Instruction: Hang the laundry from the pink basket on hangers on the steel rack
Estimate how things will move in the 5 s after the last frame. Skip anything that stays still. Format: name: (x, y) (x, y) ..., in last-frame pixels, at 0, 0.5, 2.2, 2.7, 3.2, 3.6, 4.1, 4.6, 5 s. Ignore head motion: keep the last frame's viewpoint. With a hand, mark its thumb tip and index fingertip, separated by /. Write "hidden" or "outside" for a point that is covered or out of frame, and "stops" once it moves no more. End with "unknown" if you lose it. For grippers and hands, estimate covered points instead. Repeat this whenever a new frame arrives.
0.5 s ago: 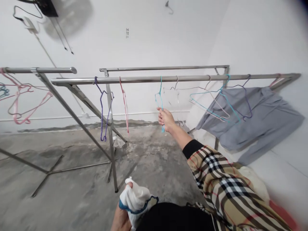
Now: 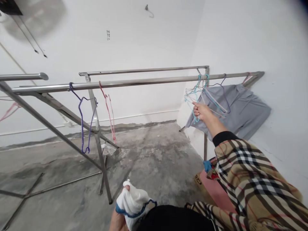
white top with blue trim: (133, 203) (132, 209) hidden hidden hidden (101, 230) (116, 199) (139, 181) (152, 180)
purple hanger: (87, 119) (87, 119) (87, 119) (87, 119) (86, 118) (99, 115) (144, 138) (153, 177) (160, 155)
pink hanger: (109, 113) (109, 113) (207, 98) (186, 110) stops
left hand: (131, 186)/(139, 182) (130, 191)/(131, 194) unknown
right hand: (192, 103)/(193, 104) (185, 105)/(193, 95) (203, 104)/(202, 103) (177, 111)/(179, 103) (77, 129)/(77, 129) (84, 118)/(85, 118) (142, 153)/(144, 150) (144, 181)/(148, 178) (158, 164)/(162, 164)

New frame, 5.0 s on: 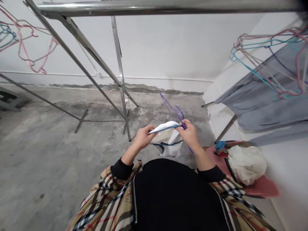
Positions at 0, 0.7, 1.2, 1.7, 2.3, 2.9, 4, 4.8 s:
white top with blue trim: (167, 137) (140, 134) (154, 135) (159, 142) (163, 137) (165, 138) (163, 128) (169, 139)
purple hanger: (179, 119) (186, 143) (174, 143) (172, 143) (170, 130) (172, 131) (160, 124) (166, 129)
left hand: (156, 132)/(156, 132) (145, 123)/(144, 124) (152, 132)/(153, 131) (163, 145)/(164, 142) (149, 132)/(152, 128) (149, 133)/(152, 130) (139, 130)/(140, 128) (142, 130)/(144, 129)
right hand: (176, 127)/(179, 127) (196, 142)/(191, 144) (180, 139)/(178, 147) (178, 138)/(175, 143) (193, 141)/(192, 140) (176, 132)/(175, 133) (196, 133)/(199, 123) (190, 133)/(184, 130)

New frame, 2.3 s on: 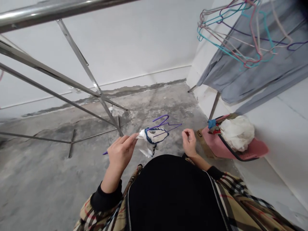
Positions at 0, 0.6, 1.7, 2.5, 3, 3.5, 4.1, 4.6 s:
white top with blue trim: (150, 140) (156, 138) (153, 127) (158, 139) (156, 129) (161, 132) (163, 128) (149, 122)
purple hanger: (158, 128) (161, 129) (149, 124) (155, 128) (157, 122) (164, 118) (166, 115) (147, 109)
left hand: (135, 139)/(137, 134) (134, 142)/(137, 137) (126, 140)/(127, 137) (129, 139)/(131, 137) (127, 134)/(121, 127) (126, 130)/(123, 123) (114, 129)/(113, 124) (160, 133)/(160, 125)
right hand: (182, 132)/(181, 131) (166, 128)/(165, 129) (182, 124)/(183, 114) (175, 127)/(171, 125) (181, 126)/(177, 122) (188, 123)/(184, 120) (190, 121)/(186, 117) (168, 124)/(163, 121)

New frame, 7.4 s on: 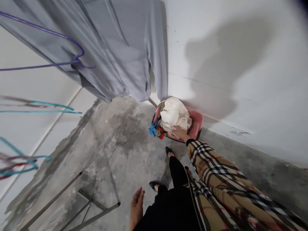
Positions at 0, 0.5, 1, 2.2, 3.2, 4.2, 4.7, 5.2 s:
white textured garment: (173, 114) (173, 113) (145, 153) outside (141, 184) outside outside (140, 202)
left hand: (144, 192)/(143, 189) (149, 189)/(147, 187) (161, 171)/(148, 157) unknown
right hand: (170, 128)/(171, 126) (167, 119)/(166, 119) (158, 204)/(141, 180) outside outside outside unknown

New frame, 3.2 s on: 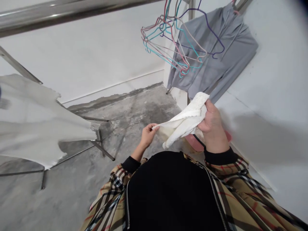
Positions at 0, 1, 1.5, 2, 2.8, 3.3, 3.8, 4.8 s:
white textured garment: (185, 121) (162, 130) (166, 138) (177, 133) (157, 126) (159, 129) (154, 137) (141, 156)
left hand: (159, 127)/(158, 127) (138, 107)/(135, 102) (168, 123)/(168, 117) (165, 131)/(162, 126) (135, 115)/(136, 110) (132, 119)/(132, 114) (138, 129)/(137, 128) (135, 144)/(135, 145)
right hand: (201, 97)/(195, 99) (187, 139)/(183, 139) (165, 126)/(157, 113) (170, 114)/(166, 116) (177, 125)/(177, 124) (180, 121)/(181, 120) (175, 126)/(174, 124) (186, 47)/(184, 53)

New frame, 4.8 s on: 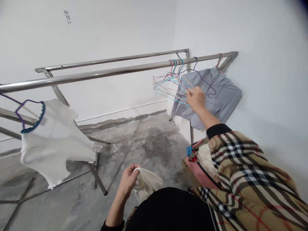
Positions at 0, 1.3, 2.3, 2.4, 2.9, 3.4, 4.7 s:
pink hanger: (173, 87) (171, 171) (165, 154) (165, 153) (174, 149) (173, 150) (156, 153)
white textured garment: (147, 184) (143, 164) (152, 165) (152, 165) (150, 171) (156, 165) (157, 165)
left hand: (141, 169)/(140, 170) (138, 149)/(136, 152) (152, 155)/(154, 152) (152, 154)/(153, 151) (155, 154)/(157, 150) (152, 155)/(154, 151) (137, 161)/(137, 158)
right hand: (187, 91)/(186, 94) (182, 170)/(177, 171) (172, 151)/(172, 149) (174, 151)/(174, 149) (160, 161)/(161, 155) unknown

